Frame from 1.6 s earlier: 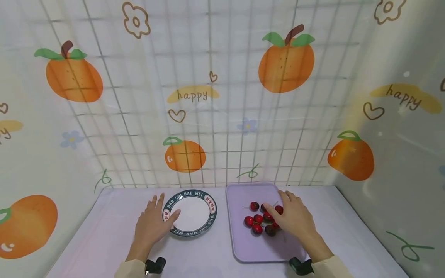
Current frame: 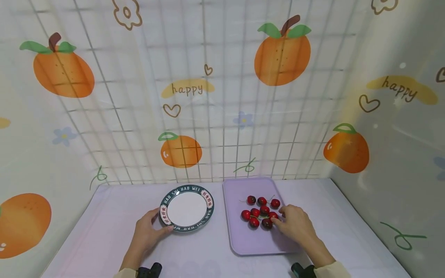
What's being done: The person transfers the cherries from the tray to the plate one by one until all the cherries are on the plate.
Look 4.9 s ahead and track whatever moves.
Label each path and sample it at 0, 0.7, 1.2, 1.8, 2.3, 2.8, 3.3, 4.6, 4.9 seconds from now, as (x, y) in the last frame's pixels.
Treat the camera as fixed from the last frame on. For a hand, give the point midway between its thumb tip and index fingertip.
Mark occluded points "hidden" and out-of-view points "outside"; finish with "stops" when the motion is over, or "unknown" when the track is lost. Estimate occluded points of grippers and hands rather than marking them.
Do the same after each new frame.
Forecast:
red cherry: (273, 216) (273, 216) (273, 215) (273, 209) (268, 201) (254, 194) (236, 192) (192, 203) (187, 208)
right hand: (288, 214) (285, 215) (285, 213) (284, 207) (279, 200) (267, 193) (249, 190) (206, 201) (202, 205)

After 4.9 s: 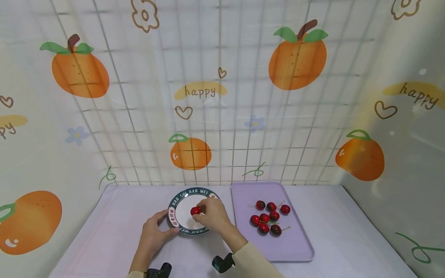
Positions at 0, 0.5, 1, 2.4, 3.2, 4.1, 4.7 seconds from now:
red cherry: (195, 211) (191, 218) (188, 221) stops
right hand: (210, 208) (206, 215) (203, 219) (231, 198) (278, 202) (299, 220) (301, 225)

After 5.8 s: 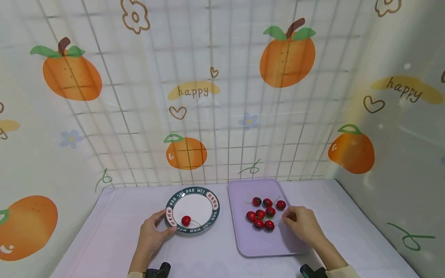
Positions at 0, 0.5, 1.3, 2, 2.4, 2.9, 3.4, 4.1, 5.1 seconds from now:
dark red cherry: (269, 225) (272, 222) (251, 209) (223, 210) (209, 214) (201, 218) (198, 217) (195, 220) (195, 215)
right hand: (294, 216) (291, 205) (271, 191) (242, 192) (228, 195) (220, 199) (216, 200) (216, 202) (223, 201)

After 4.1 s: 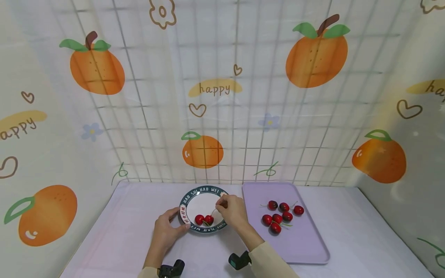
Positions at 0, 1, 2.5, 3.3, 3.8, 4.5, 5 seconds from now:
right hand: (231, 203) (238, 203) (280, 188) (308, 195) (313, 201) (312, 206) (311, 206)

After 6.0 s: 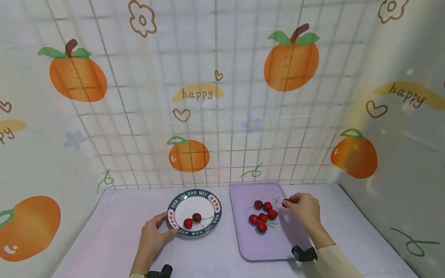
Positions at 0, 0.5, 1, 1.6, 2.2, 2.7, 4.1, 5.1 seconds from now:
red cherry: (286, 203) (288, 199) (288, 198) (283, 194) (271, 190) (255, 190) (222, 199) (212, 209)
red cherry: (273, 214) (274, 211) (273, 205) (268, 200) (256, 195) (240, 197) (209, 207) (200, 210)
right hand: (298, 199) (300, 196) (300, 194) (296, 190) (284, 185) (268, 186) (236, 195) (226, 204)

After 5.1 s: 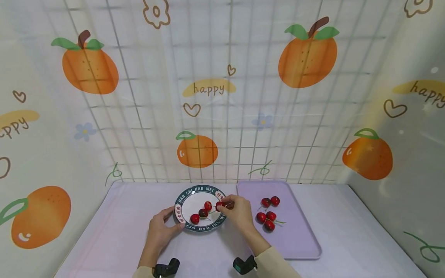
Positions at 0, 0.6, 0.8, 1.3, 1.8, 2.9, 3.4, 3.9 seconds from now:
red cherry: (220, 205) (216, 213) (215, 215) stops
right hand: (234, 201) (231, 209) (229, 210) (228, 212) (228, 212) (238, 204) (257, 200) (279, 201)

